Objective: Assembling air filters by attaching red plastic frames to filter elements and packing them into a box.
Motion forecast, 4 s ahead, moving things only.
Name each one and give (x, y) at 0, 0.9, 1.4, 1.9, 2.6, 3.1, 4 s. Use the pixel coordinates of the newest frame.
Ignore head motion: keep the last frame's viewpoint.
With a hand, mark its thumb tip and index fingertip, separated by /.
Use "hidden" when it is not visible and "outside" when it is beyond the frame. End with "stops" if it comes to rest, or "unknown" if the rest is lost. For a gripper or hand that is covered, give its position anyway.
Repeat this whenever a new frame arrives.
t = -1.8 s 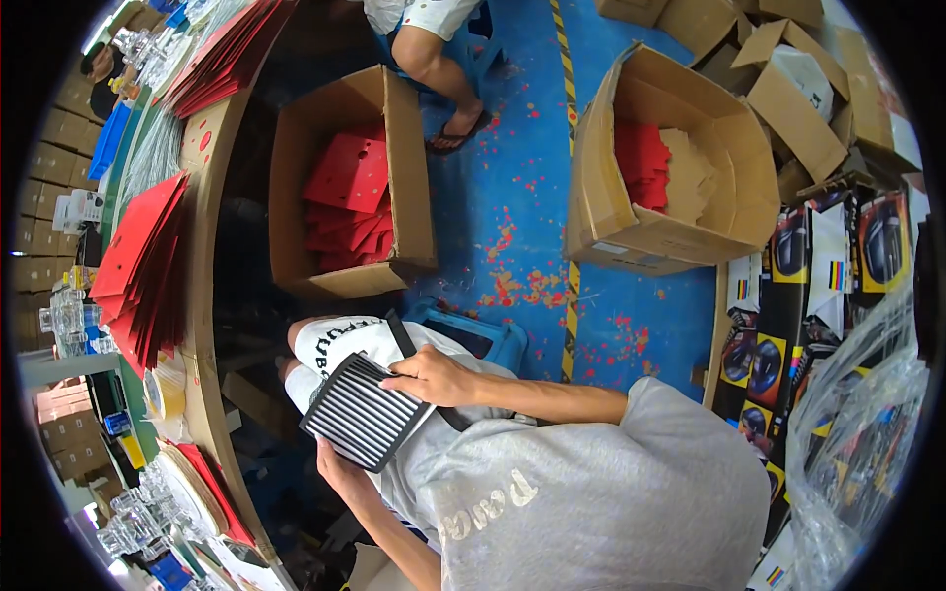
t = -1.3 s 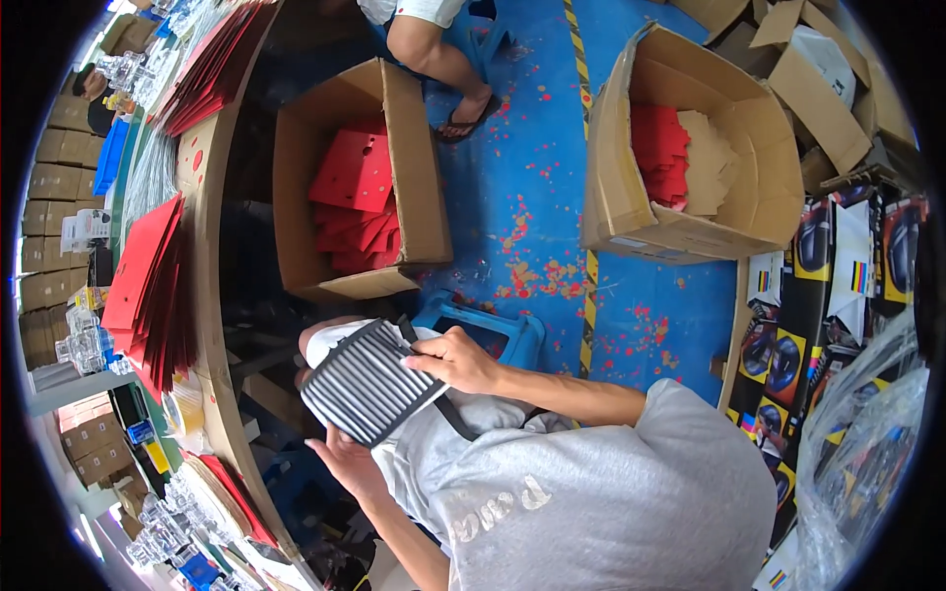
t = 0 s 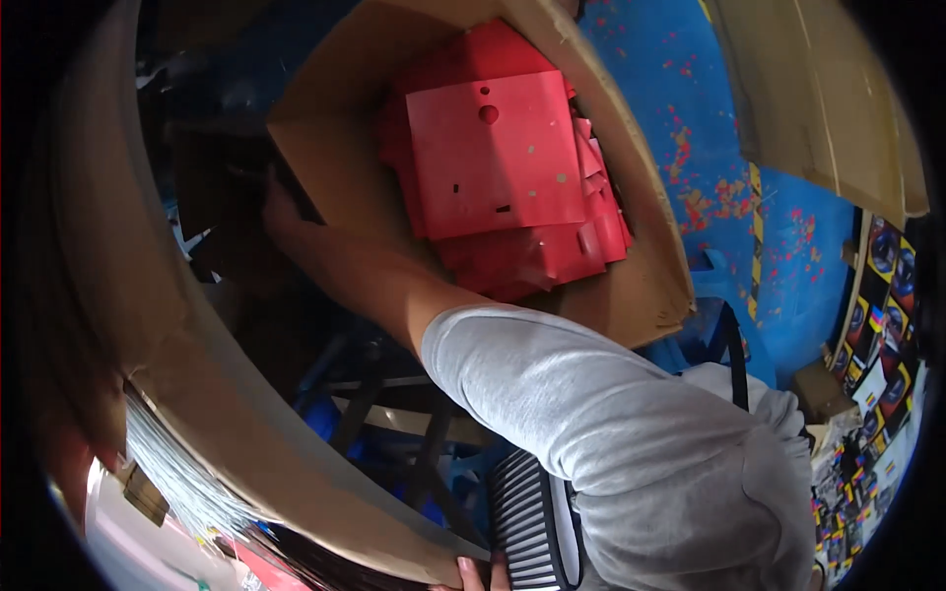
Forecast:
pleated air filter with black edging: (532, 525) (531, 523) (534, 528) (542, 522) (535, 513) (534, 514) (552, 491)
small open brown cardboard box: (229, 199) (254, 196) (247, 212) (256, 211) (258, 220) (250, 228) (364, 272)
left hand: (530, 590)/(503, 561) outside/(489, 578) outside/(494, 580) (523, 588)/(490, 572) (507, 578)/(469, 555) (489, 571)/(444, 544) (528, 560)/(501, 536)
right hand: (292, 187)/(281, 170) (323, 266)/(317, 248) (316, 254)/(323, 239) (347, 259)/(345, 244) (339, 250)/(334, 234) (341, 260)/(332, 247) (406, 289)/(401, 280)

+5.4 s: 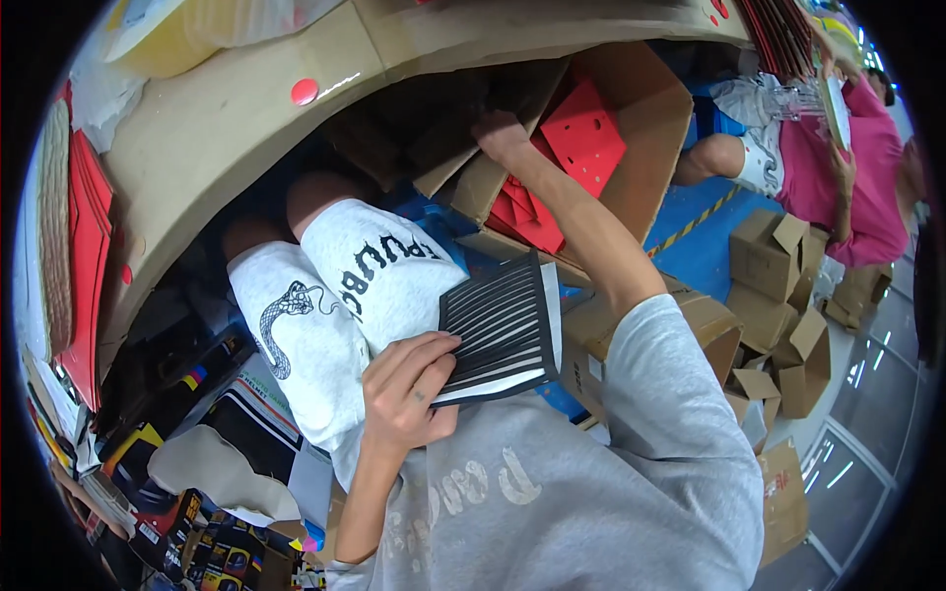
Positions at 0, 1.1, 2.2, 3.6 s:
pleated air filter with black edging: (497, 334) (462, 375) (438, 359) (353, 278)
small open brown cardboard box: (421, 126) (447, 97) hidden hidden
left hand: (443, 389)/(444, 361) (411, 419)/(406, 401) (400, 394)/(387, 385) (331, 342)/(338, 321)
right hand: (480, 136)/(480, 136) (463, 143)/(466, 139) (476, 249)/(488, 220) (399, 301)/(410, 296)

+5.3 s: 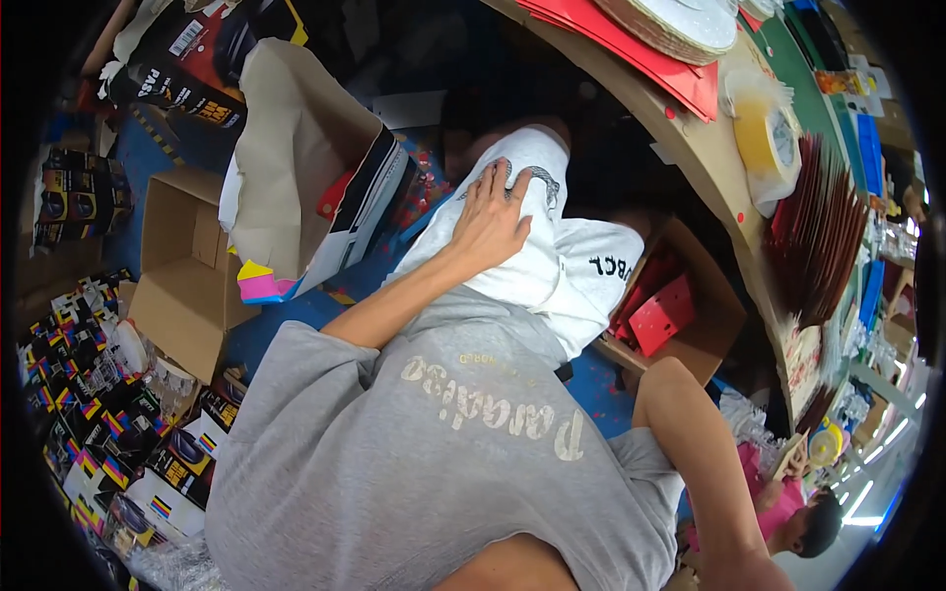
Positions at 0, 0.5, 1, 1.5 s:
left hand: (528, 220)/(527, 173) (505, 201)/(499, 158) (503, 207)/(498, 170) (503, 171)/(504, 181)

